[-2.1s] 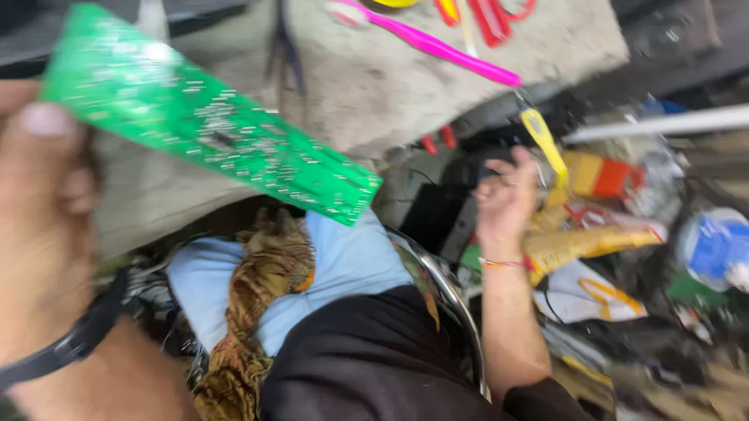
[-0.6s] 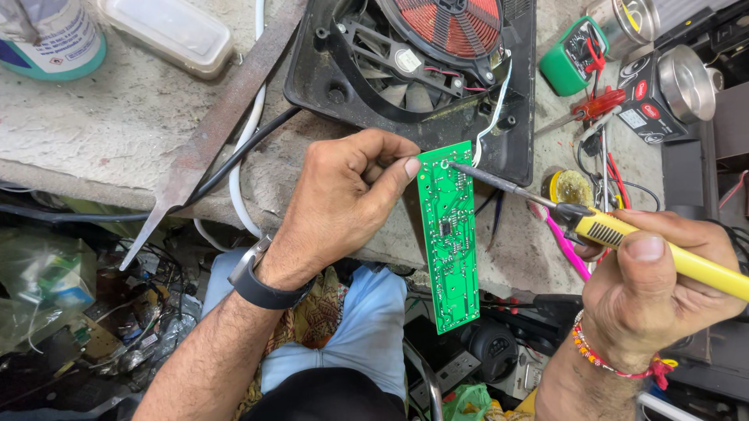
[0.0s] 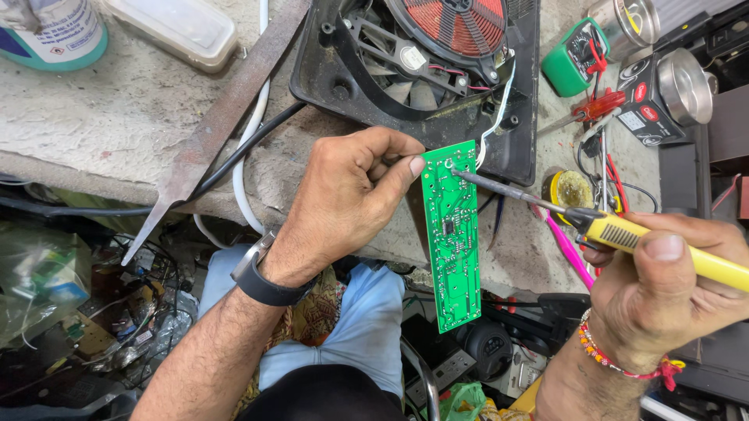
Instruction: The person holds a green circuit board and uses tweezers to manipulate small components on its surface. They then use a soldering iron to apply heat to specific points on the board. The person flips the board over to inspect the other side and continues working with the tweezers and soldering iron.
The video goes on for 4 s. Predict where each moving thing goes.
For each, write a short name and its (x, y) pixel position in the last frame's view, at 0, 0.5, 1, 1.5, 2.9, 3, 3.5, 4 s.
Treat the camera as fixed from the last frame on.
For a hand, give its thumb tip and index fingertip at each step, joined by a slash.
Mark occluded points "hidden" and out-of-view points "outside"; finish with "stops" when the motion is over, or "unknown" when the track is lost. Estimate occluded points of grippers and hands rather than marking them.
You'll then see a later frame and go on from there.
green circuit board: (453, 235) (453, 236) (451, 235) (451, 236) (462, 222) (460, 229) stops
yellow soldering iron: (620, 235) (612, 230) (618, 280) (597, 245) (706, 338) (703, 313) (707, 267) (604, 271)
right hand: (666, 242)/(646, 235) (647, 241)/(635, 236) (665, 296)/(652, 273) (637, 257)/(629, 247) (746, 365)/(698, 344) (740, 336)/(694, 322) (731, 286)/(705, 275) (612, 279)/(625, 264)

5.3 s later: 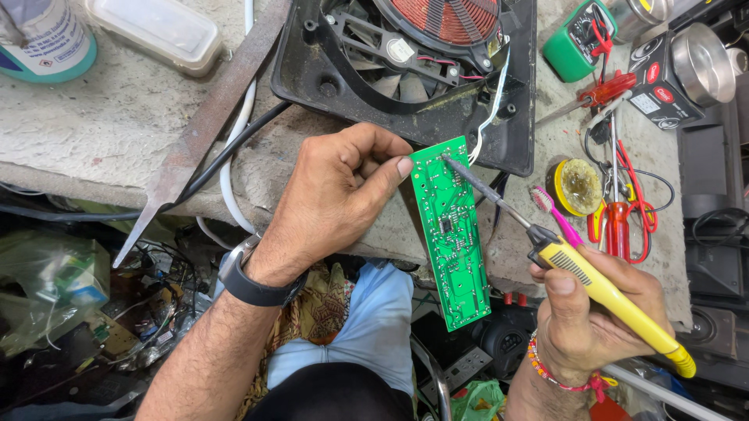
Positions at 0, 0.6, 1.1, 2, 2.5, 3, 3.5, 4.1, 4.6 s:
green circuit board: (452, 232) (452, 233) (451, 233) hidden hidden hidden (459, 239) (456, 252) (457, 250)
yellow soldering iron: (568, 263) (552, 277) (535, 286) outside (613, 359) stops
right hand: (570, 271)/(600, 261) (548, 284)/(585, 275) (528, 285)/(566, 279) outside (545, 369)/(534, 374) (524, 366)/(531, 369) (512, 347)/(529, 359) (488, 346)/(505, 353) (529, 339)/(541, 347)

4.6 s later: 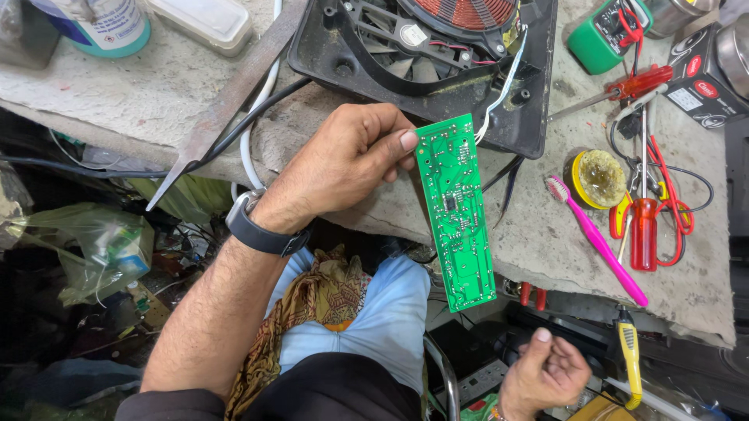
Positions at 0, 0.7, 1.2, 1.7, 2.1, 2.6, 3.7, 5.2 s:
green circuit board: (456, 210) (450, 202) (446, 207) (450, 208) (453, 208) (458, 207) (453, 199) (421, 168)
dark curved-tip tweezers: (507, 184) (507, 184) (517, 209) (627, 181) (623, 215) (622, 233) (634, 307) (500, 219)
left hand: (415, 137)/(415, 153) (402, 138)/(401, 152) (401, 140)/(398, 155) (406, 141)/(404, 153) (409, 141)/(408, 153) (415, 145)/(412, 157) (411, 143)/(409, 151) (392, 131)/(386, 139)
right hand: (544, 331)/(557, 340) (597, 242)/(608, 243) (516, 191)/(521, 190) (593, 217)/(639, 178) (571, 221)/(596, 199) (563, 223)/(592, 210) (557, 258)/(617, 256) (441, 185)/(475, 180)

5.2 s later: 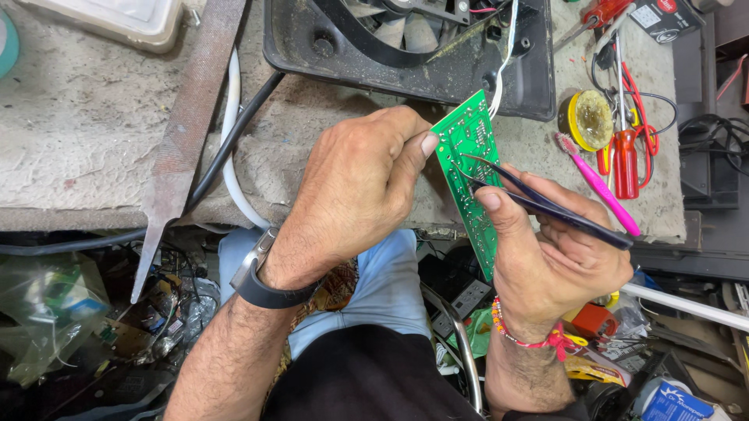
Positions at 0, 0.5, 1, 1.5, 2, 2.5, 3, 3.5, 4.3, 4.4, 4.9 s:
green circuit board: (474, 181) (473, 185) (473, 188) (473, 185) (481, 189) (486, 193) (486, 194) (483, 193) (484, 195) (485, 196) (493, 201)
dark curved-tip tweezers: (544, 207) (539, 208) (537, 212) (532, 221) (563, 220) (590, 264) (571, 266) (572, 264) (575, 267) stops
left hand: (431, 141)/(421, 148) (430, 142)/(418, 150) (432, 140)/(421, 147) (434, 142)/(422, 149) (436, 145)/(428, 148) (435, 145)/(431, 145) (437, 149)/(427, 155) (437, 148)/(426, 151) (444, 141)/(430, 147) (447, 142)/(432, 148) (459, 143)/(438, 154)
right hand: (489, 190)/(530, 180) (489, 194)/(527, 187) (487, 198)/(525, 188) (486, 204)/(522, 198) (516, 208)/(562, 195) (544, 246)/(589, 248) (521, 250)/(573, 245) (522, 254)/(574, 240) (534, 255)/(576, 246) (536, 254)/(577, 245) (540, 258)/(577, 247)

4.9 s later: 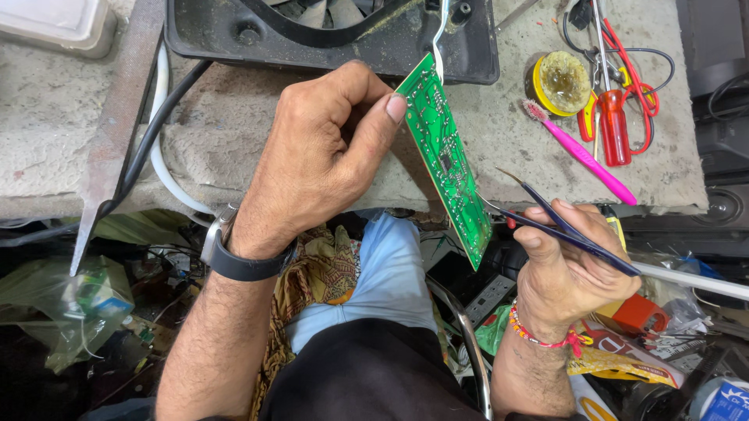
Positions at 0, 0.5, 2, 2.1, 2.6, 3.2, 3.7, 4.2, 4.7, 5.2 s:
green circuit board: (446, 160) (436, 163) (441, 167) (442, 167) (441, 168) (436, 167) (434, 165) (436, 166) (437, 167) (430, 152)
dark curved-tip tweezers: (564, 229) (568, 233) (529, 203) (523, 199) (520, 189) (505, 194) (504, 195) (521, 185) (509, 190) (585, 269)
left hand: (400, 102)/(386, 118) (376, 107)/(373, 115) (375, 108)/(381, 109) (376, 108)/(382, 109) (376, 108)/(381, 108) (369, 106)/(373, 108) (367, 105)/(371, 106) (369, 105)/(373, 107) (371, 107)/(374, 109) (350, 109)/(357, 116)
right hand: (522, 223)/(562, 208) (526, 225)/(574, 210) (480, 218)/(522, 183) (474, 217)/(514, 181) (469, 208)/(508, 168) (464, 206)/(495, 175) (466, 207)/(497, 175) (484, 190)/(522, 162) (477, 191)/(504, 172) (520, 223)/(549, 204)

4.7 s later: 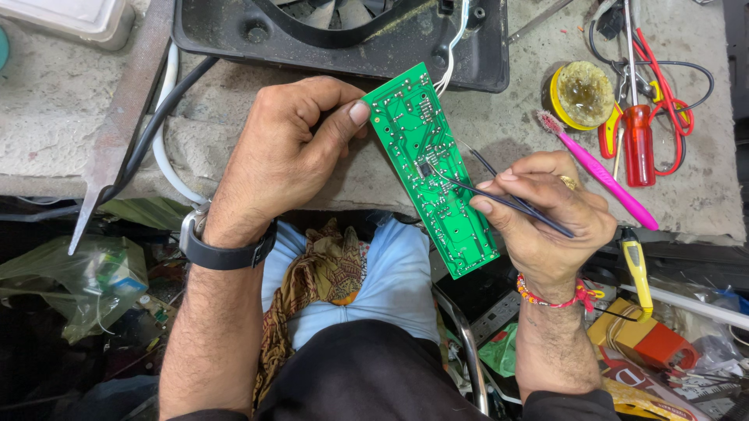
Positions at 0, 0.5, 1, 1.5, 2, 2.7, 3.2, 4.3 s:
green circuit board: (431, 168) (426, 154) (417, 173) stops
dark curved-tip tweezers: (506, 195) (587, 282) (658, 358) (569, 206) (492, 173) (492, 179) (492, 176) (502, 219)
left hand: (367, 108)/(372, 110) (348, 109)/(357, 117) (343, 118)/(351, 121) (348, 118)/(352, 123) (343, 111)/(349, 118) stops
right hand: (474, 195)/(500, 177) (515, 228)/(544, 210) (663, 369)/(652, 356) (556, 211)/(560, 194) (468, 176)/(486, 162) (471, 183)/(489, 162) (474, 187)/(491, 167) (478, 213)/(504, 198)

